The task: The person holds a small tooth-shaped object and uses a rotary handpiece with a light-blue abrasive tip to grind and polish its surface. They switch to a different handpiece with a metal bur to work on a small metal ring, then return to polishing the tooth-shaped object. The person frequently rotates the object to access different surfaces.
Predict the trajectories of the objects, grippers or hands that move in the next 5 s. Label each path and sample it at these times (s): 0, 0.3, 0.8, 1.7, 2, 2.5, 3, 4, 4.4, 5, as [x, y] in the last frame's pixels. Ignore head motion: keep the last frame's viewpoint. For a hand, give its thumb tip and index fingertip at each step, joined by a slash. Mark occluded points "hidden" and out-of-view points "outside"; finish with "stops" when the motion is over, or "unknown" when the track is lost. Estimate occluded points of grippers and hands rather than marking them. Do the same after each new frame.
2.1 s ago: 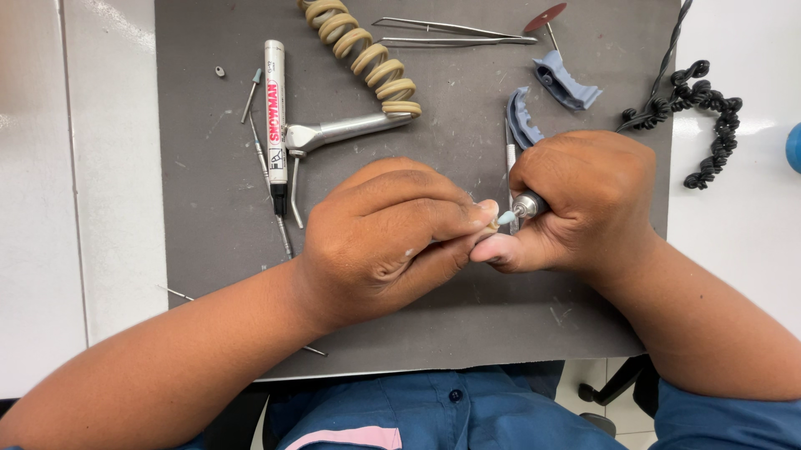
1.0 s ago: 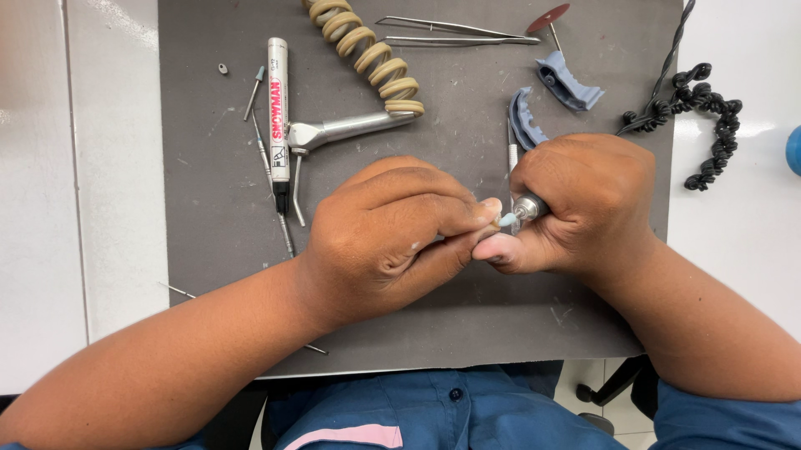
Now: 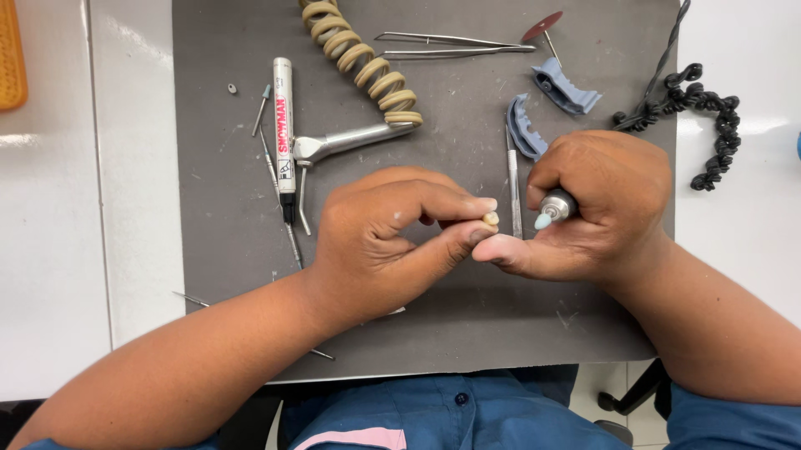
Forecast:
small ivory tooth crown: [491, 219] [479, 213] [481, 213] [485, 210] [483, 208] [486, 216] [479, 201] [481, 200] [492, 218] [497, 222]
black rotary handpiece with light-blue tip: [558, 205] [562, 230] [555, 231] [565, 238] [570, 197] [534, 200] [527, 191] [526, 188] [530, 198] [530, 201]
left hand: [484, 233]/[478, 213] [475, 223]/[466, 204] [476, 222]/[468, 204] [483, 228]/[478, 212] [476, 225]/[477, 214] [479, 229]/[474, 221] [465, 207]/[473, 198] [471, 206]/[471, 194] [477, 229]/[478, 213] [480, 231]/[478, 212]
right hand: [471, 250]/[543, 201] [477, 239]/[506, 201] [487, 213]/[500, 201] [504, 218]/[513, 198] [501, 226]/[539, 177] [468, 242]/[536, 194] [461, 229]/[535, 191] [459, 227]/[532, 190] [468, 241]/[535, 193] [469, 245]/[536, 196]

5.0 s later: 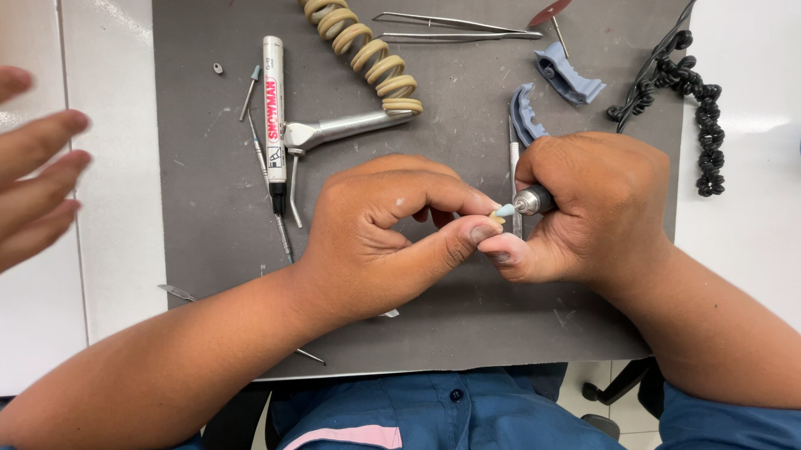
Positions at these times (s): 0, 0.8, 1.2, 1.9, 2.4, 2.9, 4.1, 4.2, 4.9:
small ivory tooth crown: [497, 219] [493, 208] [477, 184] [446, 137] [446, 137] [446, 137] [446, 137] [446, 137] hidden
black rotary handpiece with light-blue tip: [537, 200] [549, 194] [564, 233] [543, 115] [544, 85] [550, 92] hidden hidden [586, 102]
silver air syringe with coiled hose: [328, 131] [328, 131] [328, 131] [328, 131] [328, 131] [328, 131] [428, 62] [409, 42] [337, 142]
left hand: [486, 231]/[484, 211] [485, 225]/[480, 212] [494, 249]/[494, 229] [489, 306]/[469, 284] [489, 334]/[468, 309] [470, 331]/[458, 307] [462, 377]/[442, 342] [459, 413]/[439, 372] [192, 85]/[185, 52]
right hand: [472, 245]/[542, 194] [480, 236]/[537, 188] [492, 231]/[505, 209] [498, 141]/[517, 125] [534, 128]/[555, 94] [523, 127]/[547, 93] [362, 82]/[395, 46] [396, 72]/[395, 57] [327, 168]/[356, 138]

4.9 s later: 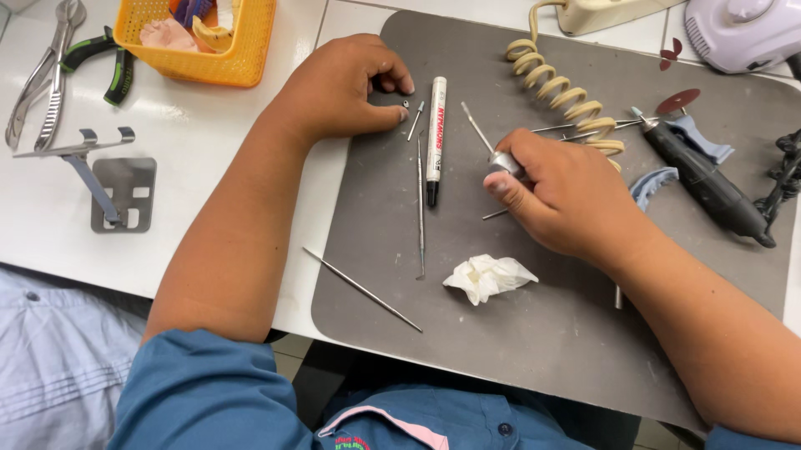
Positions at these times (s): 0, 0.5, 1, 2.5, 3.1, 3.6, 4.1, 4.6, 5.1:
silver air syringe with coiled hose: [506, 164] [505, 181] [536, 178] [533, 178] [529, 177] [530, 178] [551, 187] [536, 199] [538, 183]
small metal ring: [405, 104] [413, 89] [448, 100] [463, 126] [464, 127] [463, 128] [463, 122] [462, 116] [453, 123]
left hand: [395, 112]/[399, 91] [410, 80]/[406, 78] [439, 83]/[447, 90] [455, 105]/[460, 115] [456, 107]/[463, 116] [456, 107]/[462, 117] [448, 113]/[439, 107] [462, 116]/[469, 106] [457, 116]/[466, 108]
right hand: [492, 181]/[510, 167] [486, 202]/[501, 174] [543, 186]/[530, 178] [537, 178]/[528, 179] [532, 178]/[526, 175] [533, 176]/[526, 176] [555, 190]/[542, 186] [540, 206]/[531, 196] [539, 189]/[532, 182]

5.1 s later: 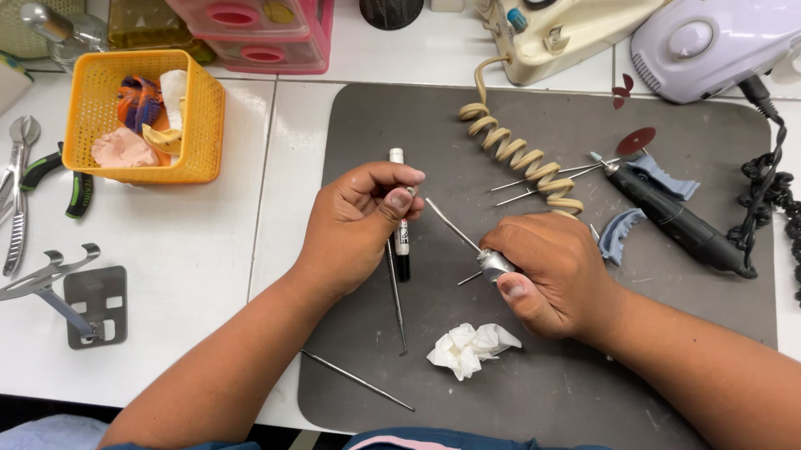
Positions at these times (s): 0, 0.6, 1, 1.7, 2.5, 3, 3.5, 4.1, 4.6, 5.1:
silver air syringe with coiled hose: [496, 265] [499, 265] [503, 273] [505, 274] [506, 273] [506, 273] [508, 274] stops
small metal ring: [412, 190] [423, 193] [423, 203] [423, 205] [425, 211] stops
left hand: [410, 192]/[419, 180] [414, 198]/[421, 190] [414, 205]/[420, 197] [417, 202]/[425, 202] [417, 207]/[426, 204] stops
right hand: [496, 277]/[492, 258] [500, 277]/[496, 258] [505, 284]/[497, 264] [511, 280]/[498, 267] [514, 276]/[502, 267] [511, 279]/[501, 267] [517, 277]/[502, 268] stops

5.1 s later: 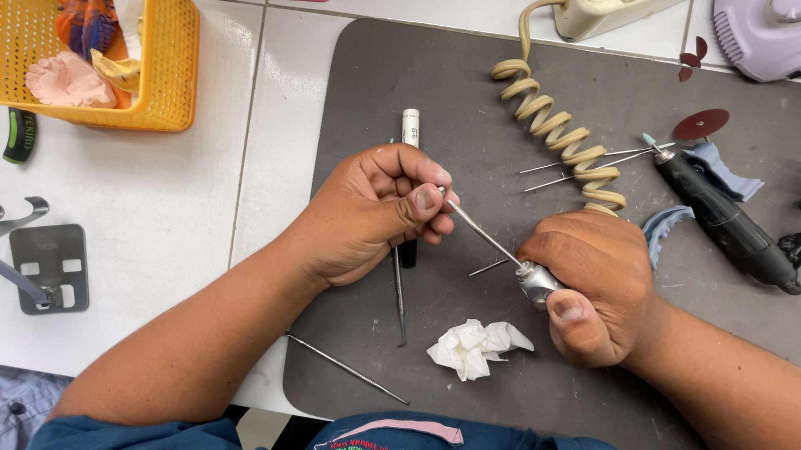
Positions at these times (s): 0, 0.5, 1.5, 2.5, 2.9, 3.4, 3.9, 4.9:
silver air syringe with coiled hose: [538, 283] [537, 278] [538, 278] [545, 281] [543, 281] [522, 302] [520, 322] [528, 293]
left hand: [433, 188]/[443, 185] [433, 191]/[442, 184] [434, 191]/[442, 182] [435, 194]/[441, 180] [437, 192]/[447, 183] [443, 177]/[451, 158] [452, 188]/[455, 169] [439, 175]/[453, 160]
right hand: [551, 291]/[528, 266] [550, 285]/[529, 264] [547, 286]/[529, 264] [558, 291]/[535, 262] [553, 288]/[535, 265] [524, 316]/[514, 283] [526, 333]/[510, 295] [537, 310]/[525, 279]

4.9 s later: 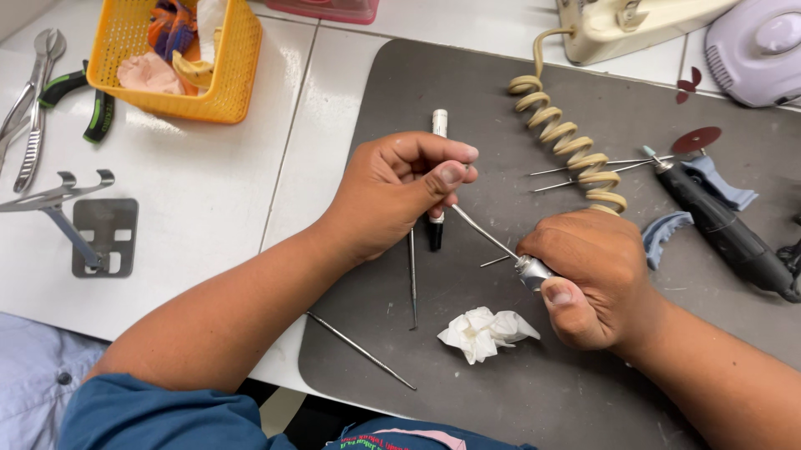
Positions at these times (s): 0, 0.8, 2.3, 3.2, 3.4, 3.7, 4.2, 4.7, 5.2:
silver air syringe with coiled hose: [534, 271] [551, 259] [554, 267] [542, 283] [549, 270] [554, 267] [539, 303] [552, 270] [551, 268]
left hand: [457, 166]/[470, 156] [452, 175]/[465, 167] [457, 188]/[469, 180] stops
right hand: [542, 282]/[532, 263] [563, 263]/[544, 246] [567, 267]/[544, 250] [552, 283]/[535, 267] [558, 271]/[540, 258] [570, 263]/[547, 252] [541, 315]/[529, 287] [566, 268]/[545, 256] [567, 266]/[544, 254]

